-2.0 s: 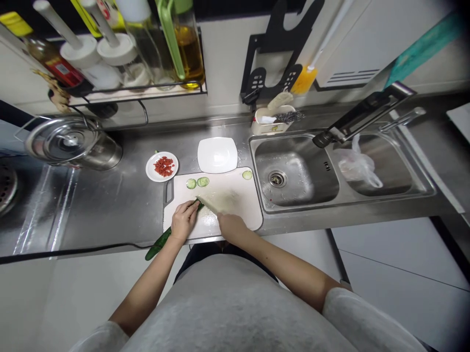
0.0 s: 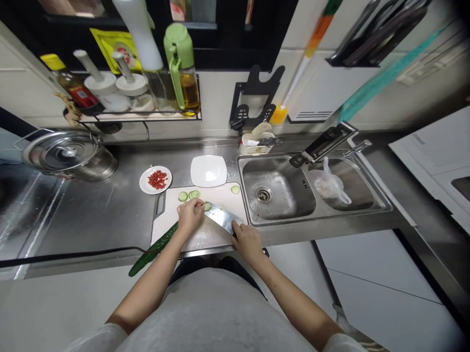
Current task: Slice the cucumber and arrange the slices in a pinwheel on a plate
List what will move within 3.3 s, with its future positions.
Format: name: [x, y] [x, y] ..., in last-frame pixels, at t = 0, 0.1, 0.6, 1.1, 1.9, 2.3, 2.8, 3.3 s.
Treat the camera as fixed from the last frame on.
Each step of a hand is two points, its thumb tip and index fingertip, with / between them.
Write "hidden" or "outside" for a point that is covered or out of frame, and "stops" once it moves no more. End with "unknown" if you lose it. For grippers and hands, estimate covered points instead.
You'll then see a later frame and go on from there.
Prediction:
kitchen knife: [224, 220] [227, 219] [231, 219] [229, 219] [223, 215] [204, 219] [199, 222] [197, 223]
cucumber slice: [207, 206] [204, 202] [199, 196] stops
left hand: [201, 205]/[202, 204] [199, 202]/[201, 200] [193, 196]/[196, 193] [193, 194]/[194, 193] [185, 225]/[184, 215] [181, 227]/[185, 216] stops
right hand: [233, 235]/[233, 221] [236, 234]/[236, 222] [239, 233]/[240, 223] [238, 233]/[238, 223] [230, 229]/[231, 225] [214, 235]/[213, 233] [208, 237]/[208, 238] [208, 242]/[204, 240]

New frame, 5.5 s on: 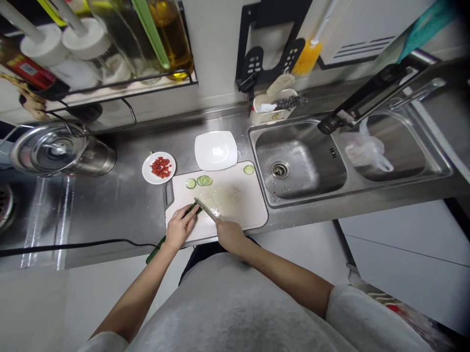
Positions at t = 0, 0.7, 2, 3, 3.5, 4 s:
kitchen knife: [209, 211] [214, 213] [230, 203] [229, 208] [227, 207] [233, 204]
long green cucumber: [172, 232] [175, 233] [159, 214] [155, 211] stops
cucumber slice: hidden [198, 200] [216, 194] [214, 198] [205, 194] [208, 201]
left hand: [194, 216]/[198, 205] [190, 218]/[185, 204] [165, 208]/[161, 199] [167, 206]/[159, 191] [203, 199]/[199, 191] [201, 203]/[204, 197]
right hand: [223, 230]/[218, 226] [225, 221]/[223, 220] [241, 214]/[240, 208] [239, 219]/[238, 206] [234, 219]/[232, 205] [245, 219]/[243, 208]

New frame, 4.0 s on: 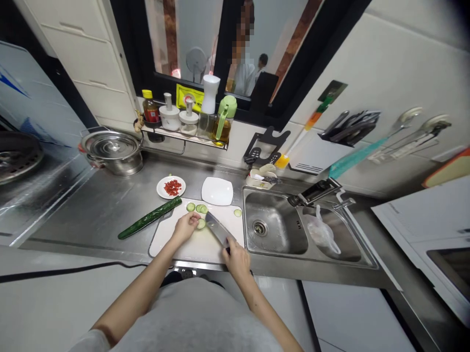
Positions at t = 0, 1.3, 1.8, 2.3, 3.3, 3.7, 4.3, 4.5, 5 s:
kitchen knife: [220, 233] [202, 242] [202, 241] [201, 243] [206, 247] [206, 245] [211, 245] [212, 242] [223, 233]
cucumber slice: [201, 224] [193, 228] [193, 228] [193, 228] [195, 230] [195, 230] [185, 227] [176, 227] hidden
left hand: [196, 222]/[199, 219] [188, 226]/[190, 225] [187, 227]/[190, 225] [188, 227]/[190, 225] [189, 229]/[192, 227] [189, 228]/[193, 227] [178, 227]/[181, 224] [170, 226]/[172, 223] [182, 220]/[184, 217]
right hand: [227, 248]/[227, 239] [211, 253]/[210, 252] [211, 253]/[210, 252] [212, 256]/[210, 254] [215, 258]/[215, 259] [215, 257]/[214, 257] [220, 255]/[220, 258] [221, 252]/[221, 255] [228, 245]/[229, 246]

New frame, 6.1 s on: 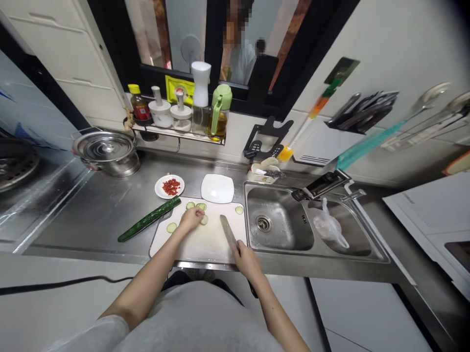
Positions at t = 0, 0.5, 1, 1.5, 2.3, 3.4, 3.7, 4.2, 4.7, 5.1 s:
kitchen knife: [229, 235] [206, 242] [200, 241] [200, 241] [203, 245] [201, 242] [205, 246] [206, 245] [206, 245] [211, 239]
cucumber slice: [203, 220] [191, 227] [191, 228] [191, 227] [192, 227] [192, 228] [193, 230] [172, 226] stops
left hand: [200, 216]/[202, 215] [183, 219]/[188, 218] [186, 225]/[189, 223] [186, 225]/[189, 223] [187, 228]/[189, 224] [186, 227]/[190, 225] [185, 228]/[189, 225] [166, 226]/[168, 222] [163, 225]/[166, 223] [182, 217]/[183, 213]
right hand: [234, 247]/[235, 248] [215, 254]/[215, 253] [208, 252]/[208, 251] [209, 254]/[208, 251] [214, 262]/[211, 256] [212, 257]/[209, 252] [215, 258]/[213, 256] [216, 256]/[217, 256] [216, 257]/[217, 257] [219, 252]/[220, 253]

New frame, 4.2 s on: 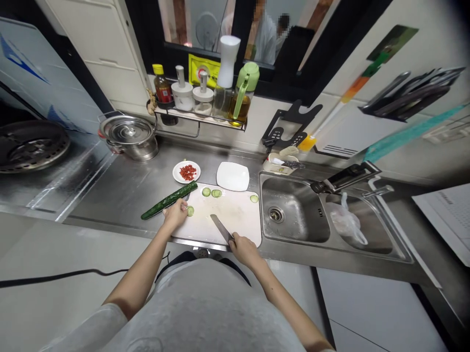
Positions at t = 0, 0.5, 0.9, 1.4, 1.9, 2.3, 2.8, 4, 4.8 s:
kitchen knife: [222, 230] [223, 229] [227, 225] [236, 227] [238, 227] [235, 225] [223, 230] [219, 230] [218, 229]
cucumber slice: [217, 194] [217, 194] [217, 194] [217, 194] [220, 194] [213, 216] [209, 217] stops
left hand: [185, 210]/[186, 206] [182, 209]/[185, 206] [199, 202]/[200, 198] [219, 192]/[219, 190] [219, 194]/[220, 195] [209, 212]/[213, 212] [205, 213]/[207, 213] stops
right hand: [233, 240]/[233, 241] [232, 241]/[233, 242] [236, 237]/[236, 238] [243, 240]/[244, 242] [245, 239]/[246, 241] [242, 237]/[243, 239] [232, 243]/[231, 244] [229, 246]/[226, 241] [229, 245]/[225, 240]

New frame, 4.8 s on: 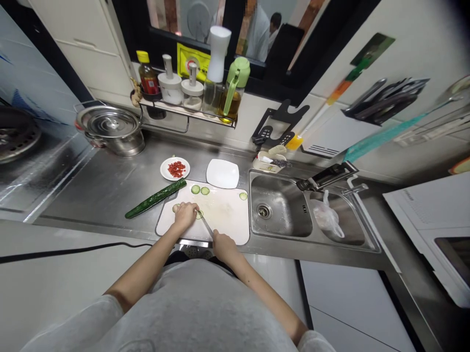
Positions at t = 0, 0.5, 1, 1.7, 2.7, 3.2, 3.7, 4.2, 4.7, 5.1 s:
kitchen knife: [207, 226] [210, 230] [213, 234] [215, 234] [225, 226] [227, 226] [224, 227] [220, 226] [214, 230] [212, 231]
cucumber slice: [198, 214] [199, 214] [201, 216] [181, 208] stops
cucumber slice: [205, 191] [205, 191] [205, 191] [205, 191] [205, 191] [207, 191] [203, 199] [202, 216] stops
left hand: [194, 210]/[198, 211] [194, 211]/[198, 211] [196, 212]/[199, 212] [176, 206]/[178, 204] [203, 191]/[203, 187] [205, 190]/[206, 188] [198, 197]/[201, 194] [196, 213]/[200, 211] [195, 214]/[197, 214] [197, 214]/[198, 215]
right hand: [217, 242]/[214, 237] [221, 247]/[218, 244] [225, 250]/[222, 249] [225, 246]/[223, 247] [234, 238]/[233, 239] [234, 238]/[233, 239] [233, 239]/[231, 240] [228, 239]/[227, 238] [222, 242]/[222, 242] [221, 243]/[220, 243]

